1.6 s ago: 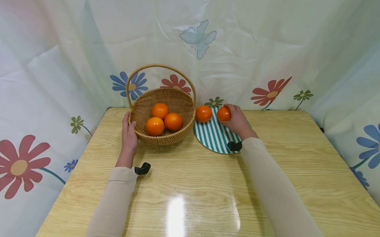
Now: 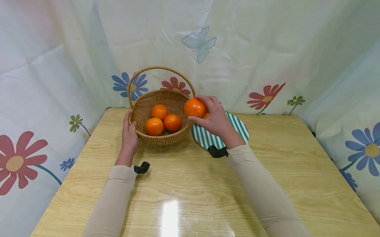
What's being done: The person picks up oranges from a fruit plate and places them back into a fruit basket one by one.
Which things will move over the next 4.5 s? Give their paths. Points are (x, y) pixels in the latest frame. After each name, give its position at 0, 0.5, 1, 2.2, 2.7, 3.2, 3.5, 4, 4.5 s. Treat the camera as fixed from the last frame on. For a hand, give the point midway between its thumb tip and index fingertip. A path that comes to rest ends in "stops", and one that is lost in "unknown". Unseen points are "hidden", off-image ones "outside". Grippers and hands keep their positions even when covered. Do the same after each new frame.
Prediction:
orange: (195, 109) (180, 109) (173, 112) (170, 129) stops
right hand: (200, 108) (184, 107) (177, 112) (176, 127) (178, 124) (189, 121) (198, 116) (207, 112) (209, 111)

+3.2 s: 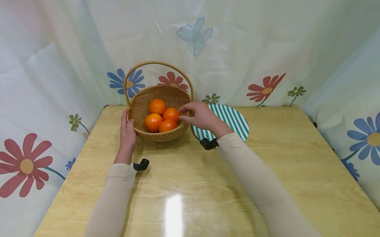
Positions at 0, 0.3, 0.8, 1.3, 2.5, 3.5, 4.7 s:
right hand: (187, 116) (196, 111) (205, 107) (208, 106) (204, 107) (210, 112) (212, 106)

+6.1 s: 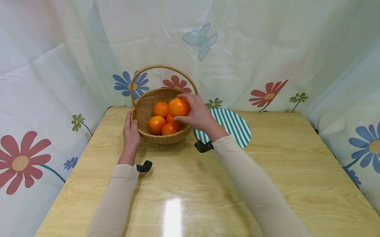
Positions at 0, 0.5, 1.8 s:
orange: (179, 109) (172, 108) (166, 113)

